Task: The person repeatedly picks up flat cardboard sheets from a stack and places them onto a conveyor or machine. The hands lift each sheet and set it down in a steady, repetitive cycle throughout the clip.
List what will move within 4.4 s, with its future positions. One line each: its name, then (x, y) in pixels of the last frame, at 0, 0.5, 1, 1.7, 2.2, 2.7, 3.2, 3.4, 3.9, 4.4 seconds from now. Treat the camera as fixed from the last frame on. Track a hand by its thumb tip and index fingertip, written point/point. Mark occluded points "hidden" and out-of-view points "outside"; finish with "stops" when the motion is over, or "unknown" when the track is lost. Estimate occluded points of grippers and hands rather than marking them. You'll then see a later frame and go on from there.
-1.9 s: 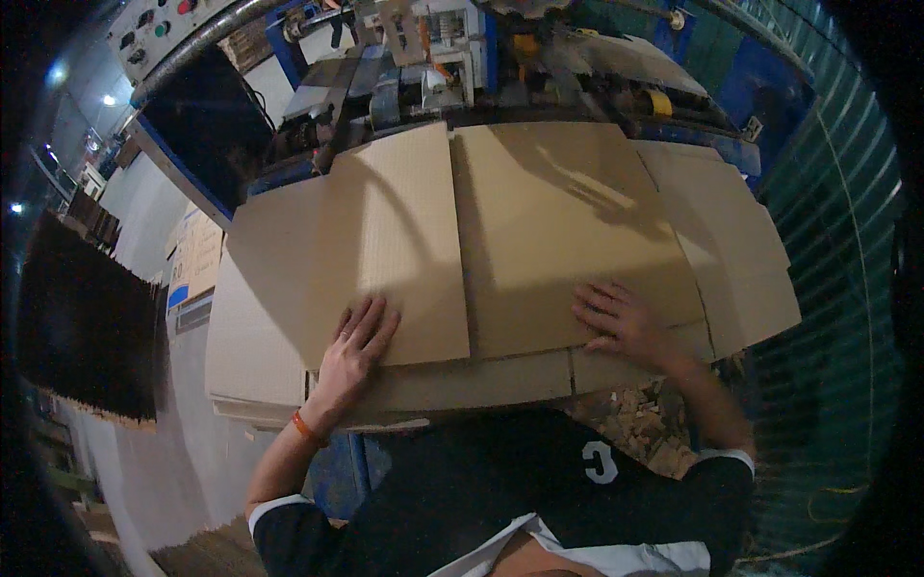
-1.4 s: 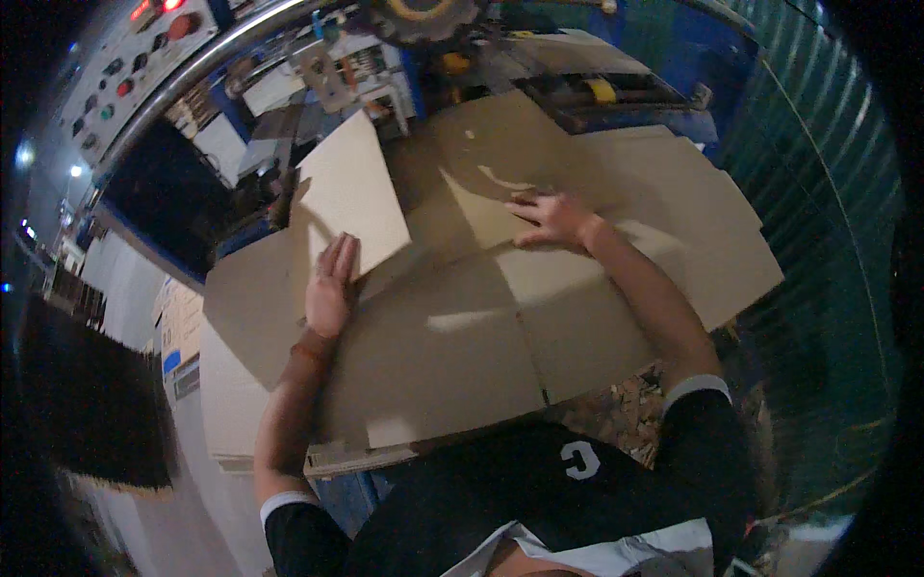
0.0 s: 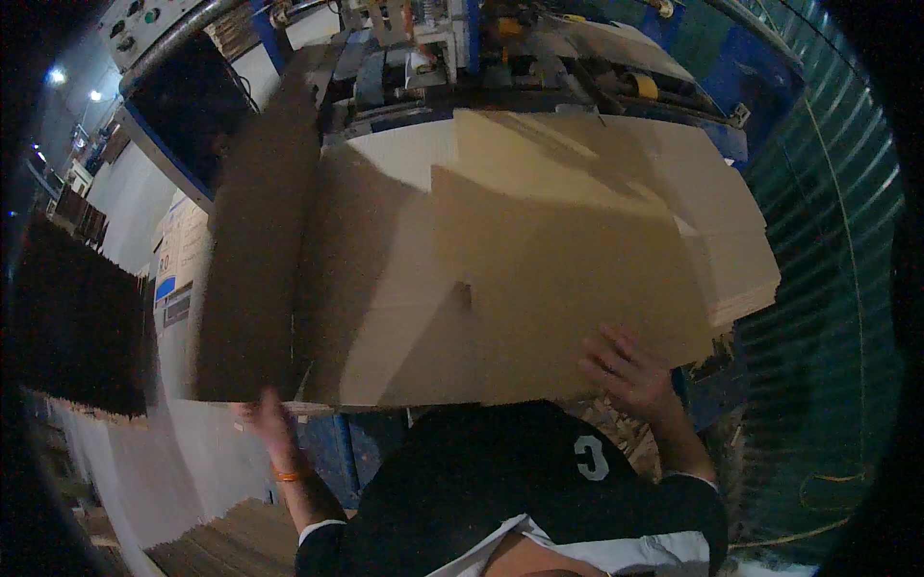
brown cardboard sheet: (469, 260) (473, 226) (461, 138) hidden hidden hidden hidden hidden hidden hidden
brown cardboard sheet: (715, 224) (715, 224) (715, 224) (515, 234) (494, 243) (478, 270) (473, 236) (480, 236) (478, 230) (470, 227)
left hand: (268, 368)/(258, 350) (351, 347)/(376, 314) (368, 200)/(376, 162) (217, 356)/(205, 365) (178, 358)/(173, 358) (294, 373)/(283, 343) (335, 363)/(355, 326) (278, 269)/(268, 247) (289, 212)/(291, 221) (300, 220)/(286, 205)
right hand: (600, 376)/(587, 362) (573, 336)/(564, 292) (553, 188)/(553, 153) (719, 280)/(743, 281) (772, 237)/(779, 234) (616, 384)/(612, 368) (605, 356)/(588, 325) (670, 200)/(664, 202) (646, 180)/(648, 197) (632, 190)/(640, 169)

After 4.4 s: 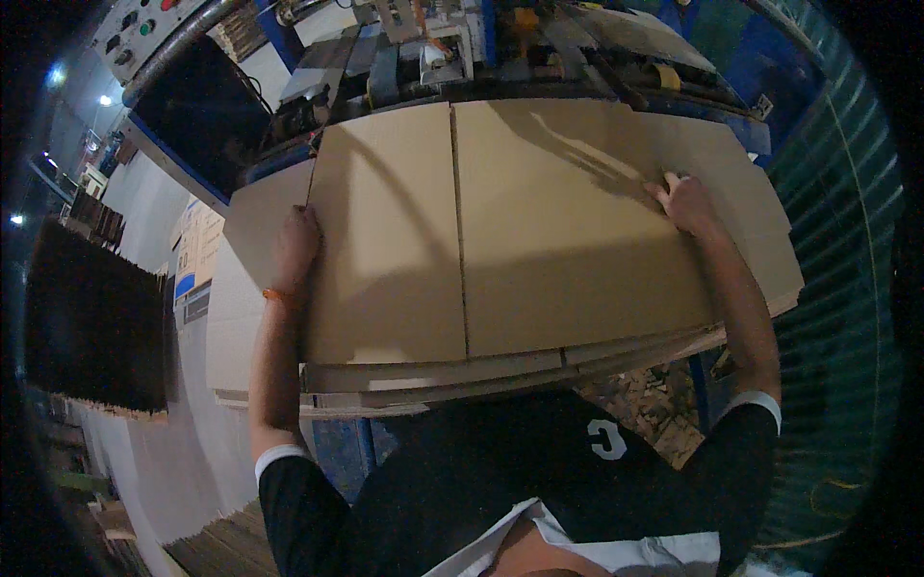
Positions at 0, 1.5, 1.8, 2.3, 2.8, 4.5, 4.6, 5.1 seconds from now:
brown cardboard sheet: (491, 228) (479, 125) (496, 67) hidden hidden hidden hidden hidden
brown cardboard sheet: (498, 369) (498, 369) (498, 369) (524, 236) (510, 265) hidden hidden hidden
brown cardboard sheet: hidden hidden hidden hidden hidden (554, 238) (555, 240) (530, 277)
left hand: (317, 221)/(302, 206) (386, 176)/(380, 141) (267, 256)/(229, 240) (219, 349)/(205, 352) (205, 369)/(201, 358) (224, 343)/(218, 361) (222, 340)/(211, 360) (208, 352)/(213, 336)
right hand: (656, 188)/(664, 166) (613, 170)/(622, 142) (679, 226)/(701, 199) (748, 267)/(768, 262) (814, 315)/(841, 303) (733, 281)/(759, 282) (735, 280)/(760, 280) (800, 309)/(814, 288)

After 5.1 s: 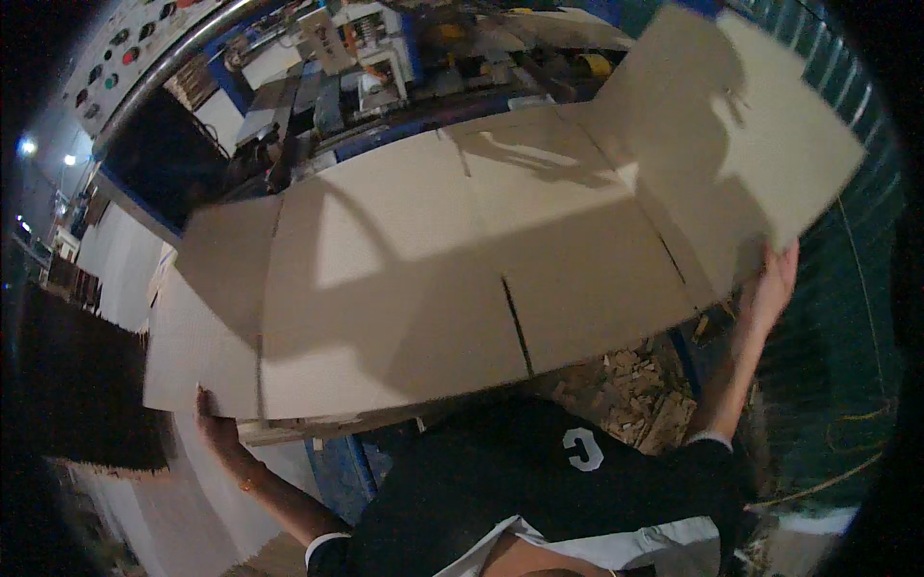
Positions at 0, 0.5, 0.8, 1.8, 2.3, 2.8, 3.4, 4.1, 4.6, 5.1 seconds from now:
brown cardboard sheet: (462, 257) (444, 258) (432, 213) (431, 152) (445, 140) (426, 132) (426, 132) hidden hidden hidden
brown cardboard sheet: hidden (472, 252) (472, 252) (472, 252) (472, 252) (480, 243) (445, 227) (457, 269) (444, 223) (415, 142)
left hand: (196, 392)/(198, 377) (352, 391)/(359, 354) (340, 338)/(353, 300) (324, 249)/(288, 223) (222, 366)/(223, 378) (180, 359)/(156, 359) (156, 389)/(136, 399) (323, 398)/(324, 366) (334, 342)/(340, 300) (334, 213)/(328, 175)
right hand: (761, 250)/(772, 227) (615, 341)/(594, 328) (605, 271)/(592, 239) (474, 200)/(497, 155) (462, 185)/(499, 151) (640, 226)/(673, 212) (725, 218)/(747, 219) (619, 344)/(604, 331) (587, 293)/(573, 250) (526, 171)/(520, 140)

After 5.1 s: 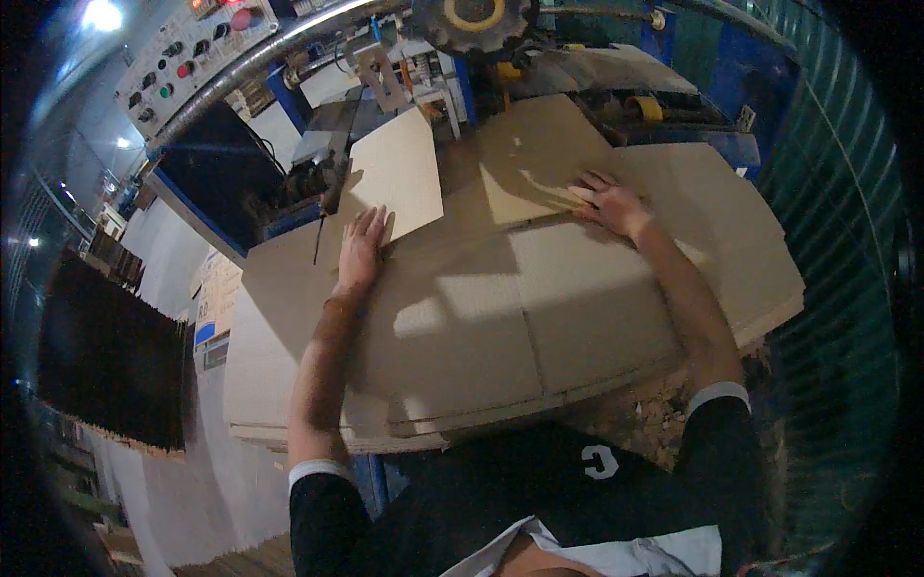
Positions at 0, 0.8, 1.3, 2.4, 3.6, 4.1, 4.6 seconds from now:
brown cardboard sheet: (498, 288) (452, 310) (464, 289) (477, 230) hidden hidden hidden
brown cardboard sheet: hidden hidden (507, 393) (507, 393) (481, 298) (468, 284) (491, 314)
left hand: (383, 244)/(380, 207) (252, 387)/(226, 398) (233, 380)/(229, 371) (381, 322)/(380, 279) (258, 395)/(234, 410) (217, 399)/(221, 388) (312, 414)/(300, 389)
right hand: (573, 220)/(569, 187) (749, 285)/(766, 271) (784, 265)/(791, 253) (611, 296)/(604, 251) (768, 292)/(778, 282) (825, 224)/(827, 212) (656, 412)/(648, 391)

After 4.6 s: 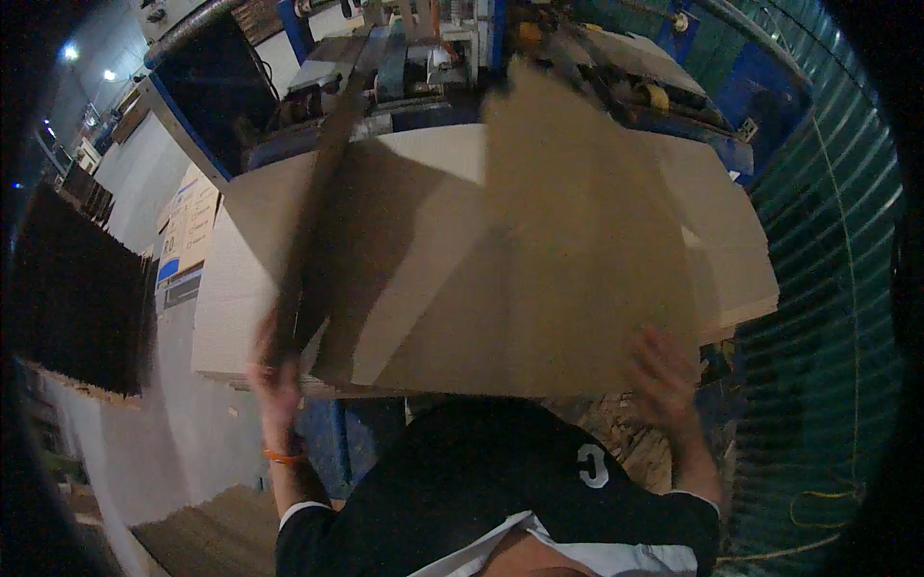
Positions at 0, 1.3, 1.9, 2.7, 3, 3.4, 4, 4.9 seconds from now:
brown cardboard sheet: (484, 260) (476, 102) hidden hidden hidden hidden hidden hidden
brown cardboard sheet: (715, 238) (715, 238) (544, 227) (500, 249) (490, 251) (487, 224) (480, 106) hidden
brown cardboard sheet: hidden hidden hidden hidden (719, 240) (719, 240) (719, 240) (438, 238)
left hand: (287, 350)/(277, 321) (348, 199)/(349, 152) (210, 328)/(191, 336) (202, 332)/(196, 318) (353, 362)/(366, 331) (360, 322)/(380, 285) (379, 161)/(372, 122) (192, 328)/(173, 335)
right hand: (645, 374)/(640, 351) (586, 191)/(592, 154) (740, 271)/(756, 269) (714, 322)/(733, 294) (586, 380)/(567, 360) (599, 332)/(593, 287) (567, 173)/(570, 146) (746, 277)/(757, 271)

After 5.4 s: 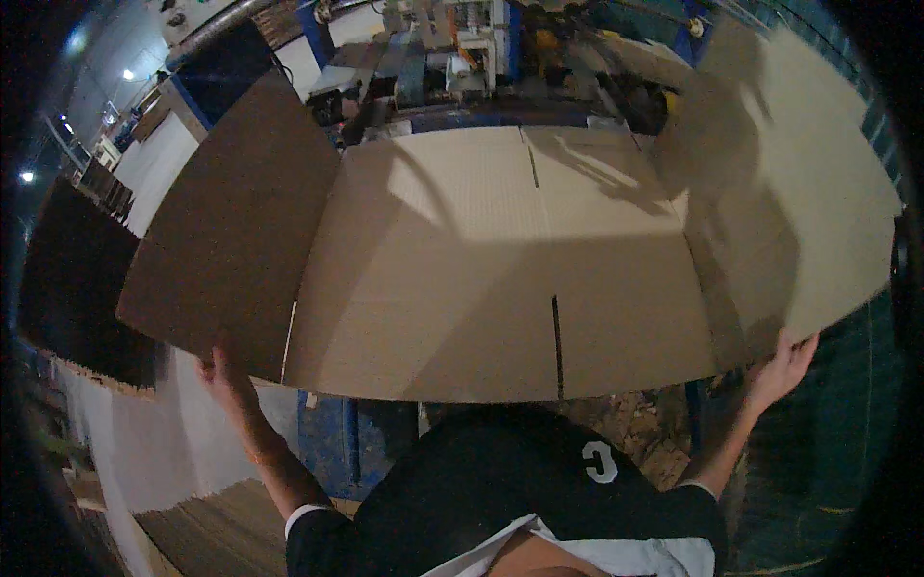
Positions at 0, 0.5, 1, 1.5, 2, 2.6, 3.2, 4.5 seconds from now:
brown cardboard sheet: (502, 267) (507, 248) (501, 154) (516, 101) hidden hidden hidden hidden
brown cardboard sheet: (480, 358) (480, 358) (480, 358) (480, 358) (549, 236) (524, 254) (512, 234) (509, 83)
left hand: (218, 345)/(214, 335) (385, 354)/(413, 323) (402, 216)/(402, 177) (330, 205)/(302, 177) (230, 323)/(205, 329) (220, 335)/(204, 319) (388, 331)/(414, 301) (336, 208)/(309, 184)
right hand: (781, 330)/(799, 315) (635, 362)/(621, 338) (616, 243)/(614, 207) (629, 220)/(643, 185) (732, 290)/(755, 294) (785, 326)/(804, 314) (617, 344)/(603, 324) (615, 220)/(625, 187)

